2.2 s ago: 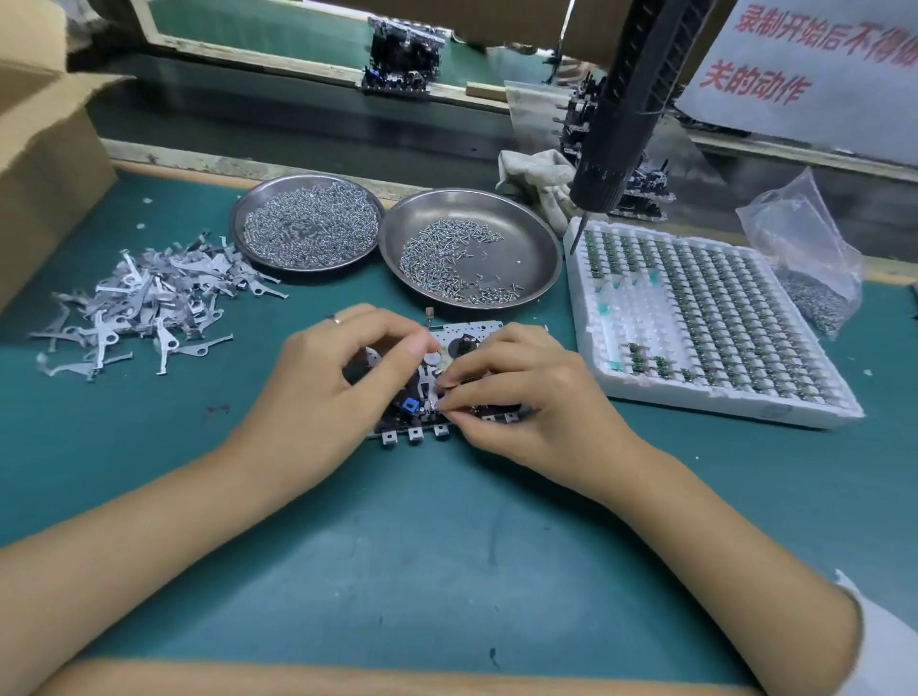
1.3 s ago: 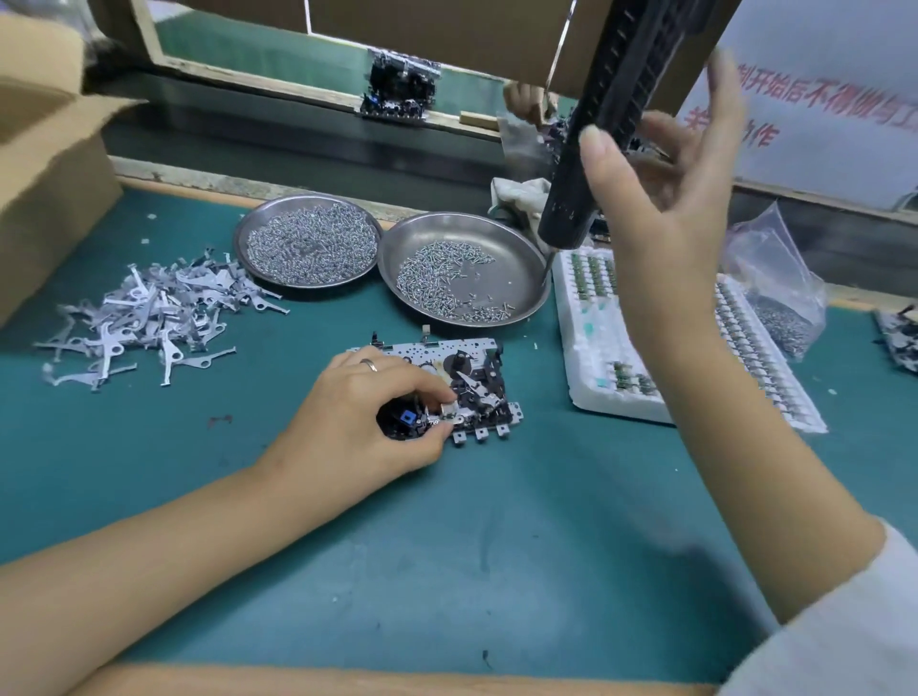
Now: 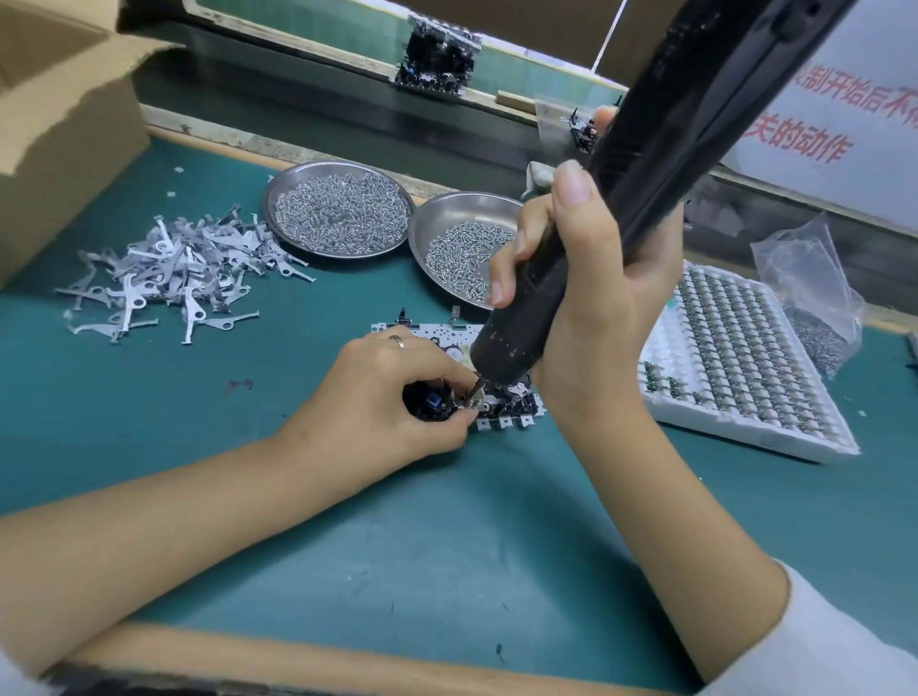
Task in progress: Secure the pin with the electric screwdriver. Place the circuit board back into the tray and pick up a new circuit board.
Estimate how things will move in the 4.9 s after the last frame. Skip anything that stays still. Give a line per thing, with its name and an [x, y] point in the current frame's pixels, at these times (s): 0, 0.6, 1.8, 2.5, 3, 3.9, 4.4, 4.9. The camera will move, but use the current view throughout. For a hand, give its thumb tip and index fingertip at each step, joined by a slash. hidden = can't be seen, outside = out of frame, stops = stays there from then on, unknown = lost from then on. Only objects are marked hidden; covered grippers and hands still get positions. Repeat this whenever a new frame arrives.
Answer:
black electric screwdriver: [653, 144] [652, 154] [647, 156] outside stops
black and silver circuit board mechanism: [459, 377] [457, 378] [463, 379] [481, 376] [916, 556] outside outside hidden
black and silver circuit board mechanism: [674, 208] [674, 208] [674, 208] [674, 208] [674, 208] [697, 195] [671, 153] [636, 99]
left hand: [474, 412]/[476, 393] [476, 409]/[479, 396] [472, 412]/[480, 386] [375, 246]/[403, 238] [387, 265]/[399, 239] [677, 186]/[676, 152] unknown
right hand: [549, 171]/[575, 169] [553, 179]/[574, 167] [548, 183]/[574, 191] [390, 418]/[385, 372] [845, 632]/[819, 591] [556, 341]/[557, 279] [574, 334]/[576, 276] [572, 336]/[596, 265]

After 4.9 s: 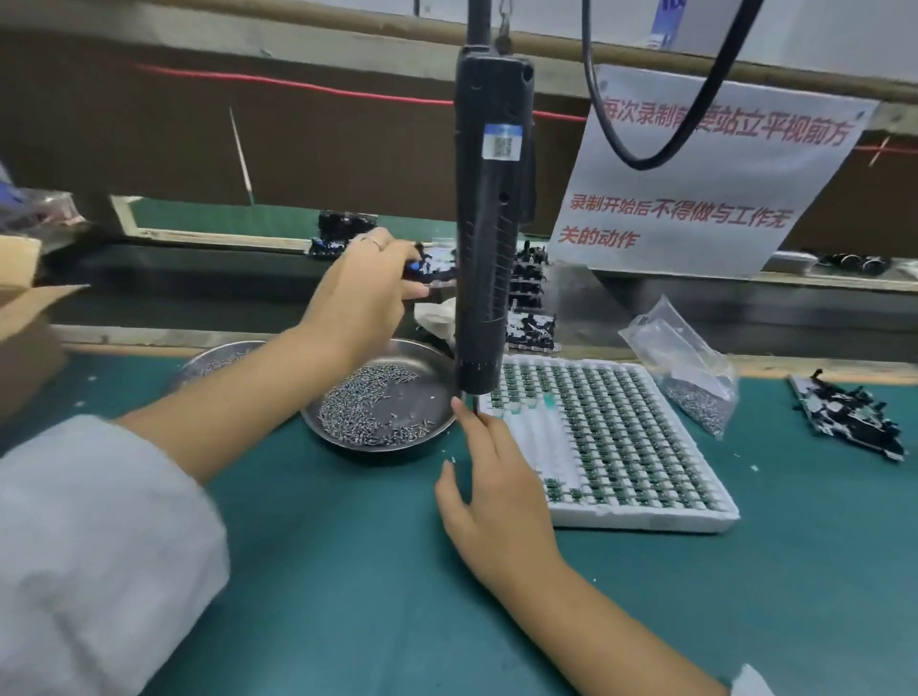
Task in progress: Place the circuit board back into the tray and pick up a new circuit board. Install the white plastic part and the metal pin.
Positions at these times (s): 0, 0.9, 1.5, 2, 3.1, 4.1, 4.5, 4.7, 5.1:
black and silver circuit board mechanism: [438, 267] [309, 533] [311, 532] [313, 529] [334, 531] stops
white lever part: hidden hidden hidden hidden [331, 516] [330, 542] stops
left hand: [396, 274]/[411, 247] [200, 453]/[177, 421] [160, 435]/[170, 422] [160, 437]/[166, 421] [335, 521]/[321, 523] [319, 546]/[326, 522] [319, 544]/[313, 527] [318, 546]/[319, 521] [325, 552]/[330, 511]
right hand: [444, 462]/[451, 393] [348, 566]/[344, 523] [345, 569]/[343, 522] [345, 569]/[346, 520] [344, 518]/[336, 501] [336, 554]/[328, 516] [349, 537]/[362, 540] [350, 535]/[359, 541] [370, 505]/[362, 520]

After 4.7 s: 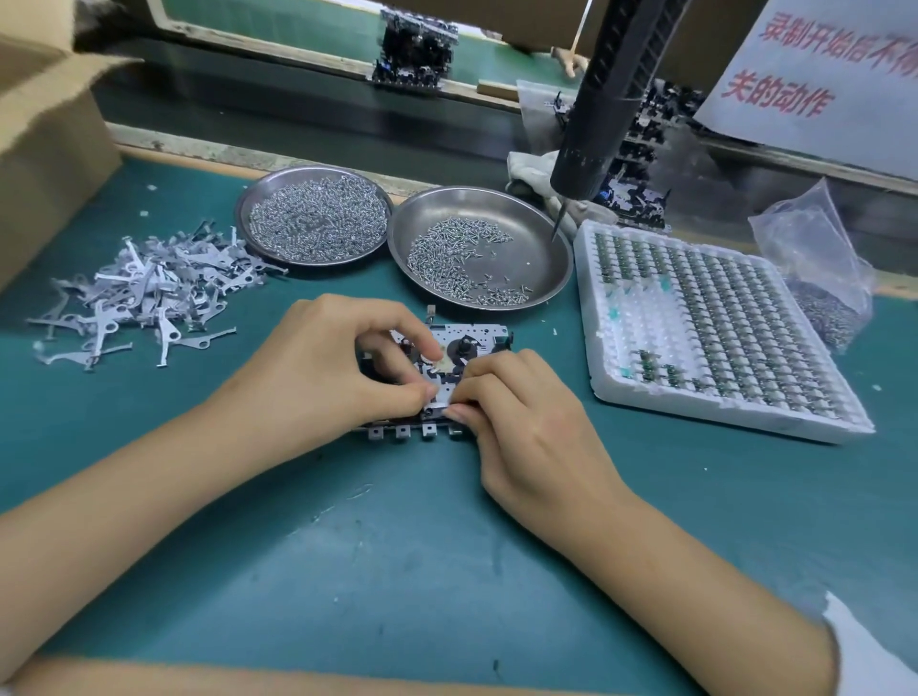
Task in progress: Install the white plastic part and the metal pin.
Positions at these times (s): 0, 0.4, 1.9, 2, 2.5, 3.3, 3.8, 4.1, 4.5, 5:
small metal pin: hidden hidden hidden hidden [498, 237] [490, 290] [503, 304] hidden hidden hidden
left hand: [432, 394]/[441, 367] [445, 400]/[451, 359] [403, 233]/[403, 212] [426, 249]/[421, 223] [454, 257]/[455, 237] [493, 303]/[485, 253] [509, 325]/[520, 276] [464, 259]/[474, 235] [457, 256]/[461, 226] [483, 288]/[489, 259]
right hand: [463, 388]/[465, 397] [488, 360]/[473, 375] [499, 271]/[475, 257] [506, 279]/[483, 286] [490, 255]/[496, 218] [505, 297]/[505, 265] [506, 314]/[481, 283] [646, 265]/[634, 250] [651, 269]/[606, 264] [625, 306]/[627, 304]

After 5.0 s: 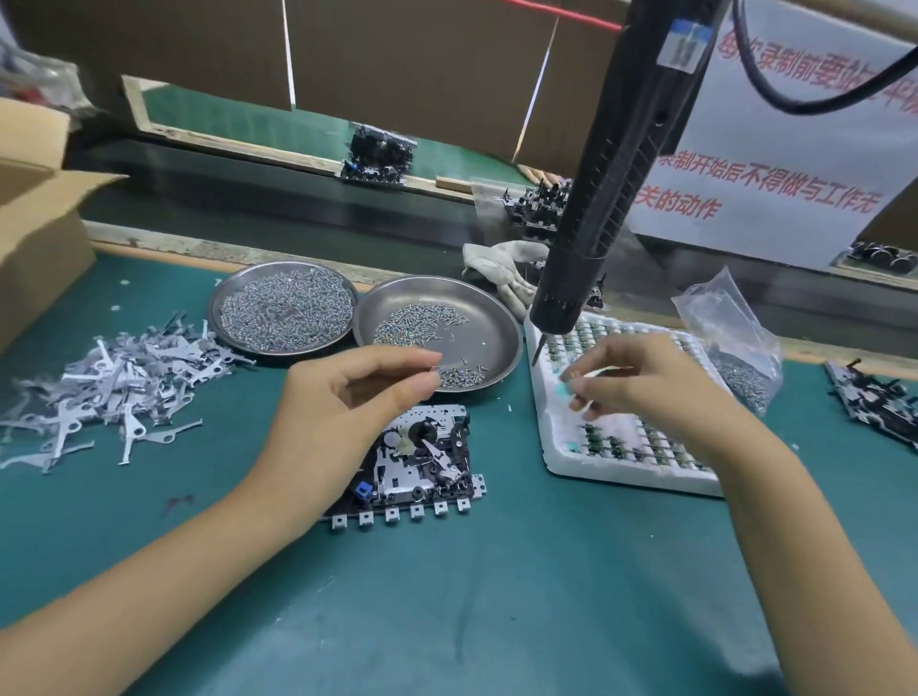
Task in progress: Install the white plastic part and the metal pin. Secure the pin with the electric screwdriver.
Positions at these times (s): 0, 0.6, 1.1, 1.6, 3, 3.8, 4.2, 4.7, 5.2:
small green and silver component: [572, 389] [458, 398] [459, 399] [456, 399] [460, 404] [397, 481] [391, 488] [399, 485] [405, 484]
left hand: [437, 384]/[442, 358] [452, 407]/[464, 383] [457, 414]/[469, 384] [455, 411]/[465, 386] [463, 416]/[468, 397] [368, 384]/[383, 388] [381, 432]/[402, 430] [404, 501]/[415, 449] [405, 504]/[414, 476]
right hand: [568, 386]/[568, 385] [465, 411]/[459, 374] [465, 411]/[455, 384] [460, 411]/[459, 388] [466, 413]/[452, 385] [407, 487]/[395, 474] [402, 494]/[389, 486] [410, 493]/[399, 475] [562, 227]/[682, 157]

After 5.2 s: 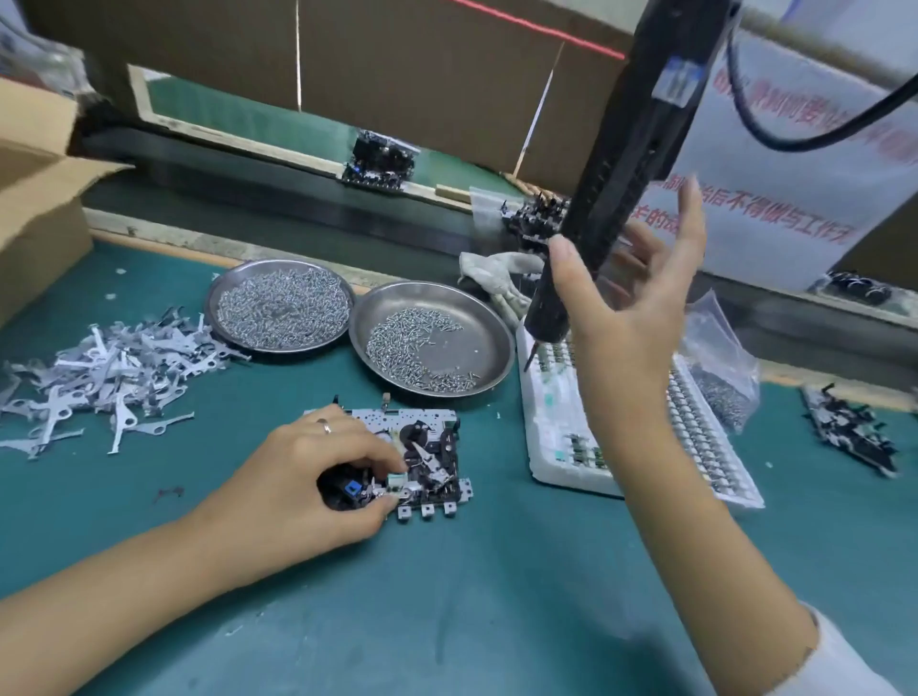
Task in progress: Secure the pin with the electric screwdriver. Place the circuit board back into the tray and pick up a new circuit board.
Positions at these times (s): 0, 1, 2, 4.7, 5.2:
black electric screwdriver: [631, 158] [526, 250] [561, 255] [602, 152] [602, 152]
black and silver circuit board mechanism: [402, 462] [384, 465] [398, 460] outside outside
right hand: [559, 244]/[674, 184] [435, 288]/[458, 292] [473, 275]/[500, 288] [464, 410]/[487, 332] [470, 418]/[488, 345]

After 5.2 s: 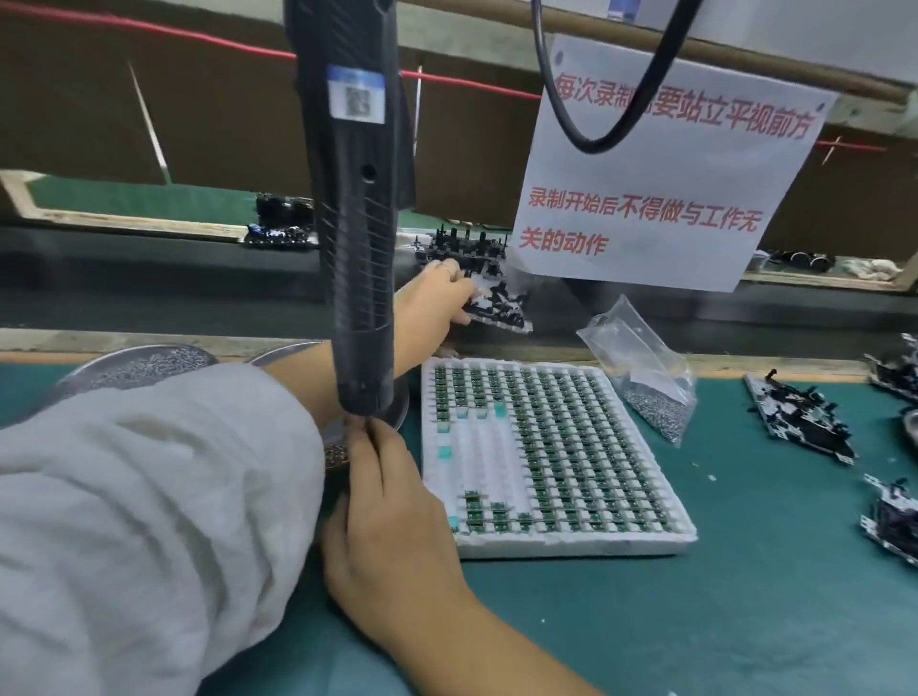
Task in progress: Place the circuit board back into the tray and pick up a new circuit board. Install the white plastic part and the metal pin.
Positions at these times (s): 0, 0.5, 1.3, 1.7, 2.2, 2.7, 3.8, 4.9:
black and silver circuit board mechanism: hidden [223, 377] [205, 567] [200, 567] [198, 567] [182, 582] stops
white lever part: hidden hidden hidden hidden outside [118, 505] [204, 567] [203, 581]
right hand: [334, 500]/[346, 412] [371, 473]/[386, 407] [275, 603]/[255, 554] [273, 605]/[254, 553] [271, 607]/[249, 553] [209, 503]/[170, 459] [243, 561]/[210, 548] [232, 582]/[213, 545]

